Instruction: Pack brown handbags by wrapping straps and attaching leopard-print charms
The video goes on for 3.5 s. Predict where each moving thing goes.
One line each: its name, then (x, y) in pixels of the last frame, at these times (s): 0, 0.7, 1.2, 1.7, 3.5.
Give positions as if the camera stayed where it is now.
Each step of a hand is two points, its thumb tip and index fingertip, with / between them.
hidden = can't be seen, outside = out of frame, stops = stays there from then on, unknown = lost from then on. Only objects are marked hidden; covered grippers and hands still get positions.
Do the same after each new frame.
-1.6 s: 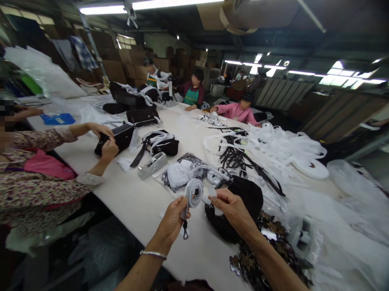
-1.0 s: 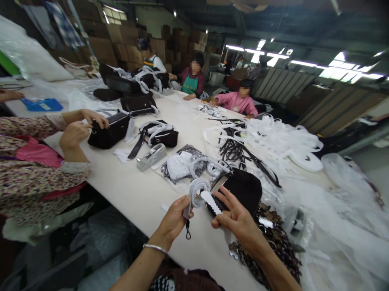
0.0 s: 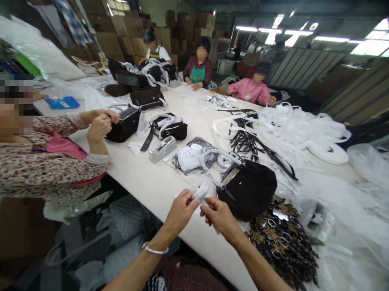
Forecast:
coiled strap in white wrapping: (201, 192) (201, 203) (201, 204) (200, 204) hidden
short white wrapping sleeve: (210, 213) (202, 209) (201, 208) (200, 209) (227, 200)
left hand: (199, 200)/(199, 204) (198, 214)/(201, 207) (196, 204)/(197, 205) (197, 208)/(197, 209) unknown
right hand: (201, 205)/(200, 206) (201, 209)/(205, 212) (200, 206)/(202, 209) (200, 208)/(201, 209) (227, 188)/(226, 193)

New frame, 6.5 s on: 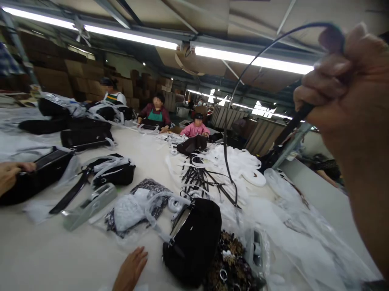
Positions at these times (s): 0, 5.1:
long dark brown strap: (234, 91) (197, 220)
left hand: (146, 260)/(148, 254) outside
right hand: (348, 29)/(337, 41) outside

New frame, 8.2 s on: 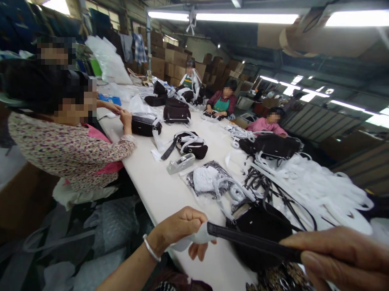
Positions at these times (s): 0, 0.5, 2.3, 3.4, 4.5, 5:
long dark brown strap: (255, 242) (268, 245) (297, 264) (334, 221) (334, 215) (269, 236)
long white protective sleeve: (193, 238) (208, 238) (237, 249) (220, 259) (251, 248) (230, 237)
left hand: (202, 219)/(210, 243) (221, 246)/(223, 247) (256, 272)/(255, 275) (260, 260)/(262, 265) (271, 253)/(269, 260) (242, 233)/(240, 250)

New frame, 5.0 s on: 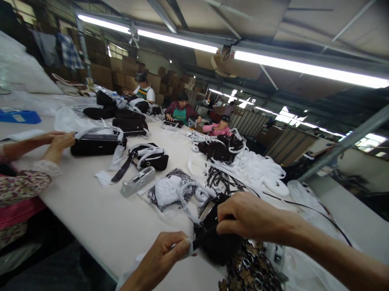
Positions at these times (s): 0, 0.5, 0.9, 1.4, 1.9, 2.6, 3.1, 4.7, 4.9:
long dark brown strap: (210, 232) (209, 233) (203, 223) (179, 199) (230, 134) hidden (197, 161) (182, 155) (172, 180)
long white protective sleeve: (188, 247) (182, 265) (174, 290) outside outside outside (139, 284) (173, 194) (168, 202)
right hand: (223, 224)/(228, 226) (232, 220)/(237, 215) (219, 222)/(224, 206) (235, 150)/(244, 150) outside unknown

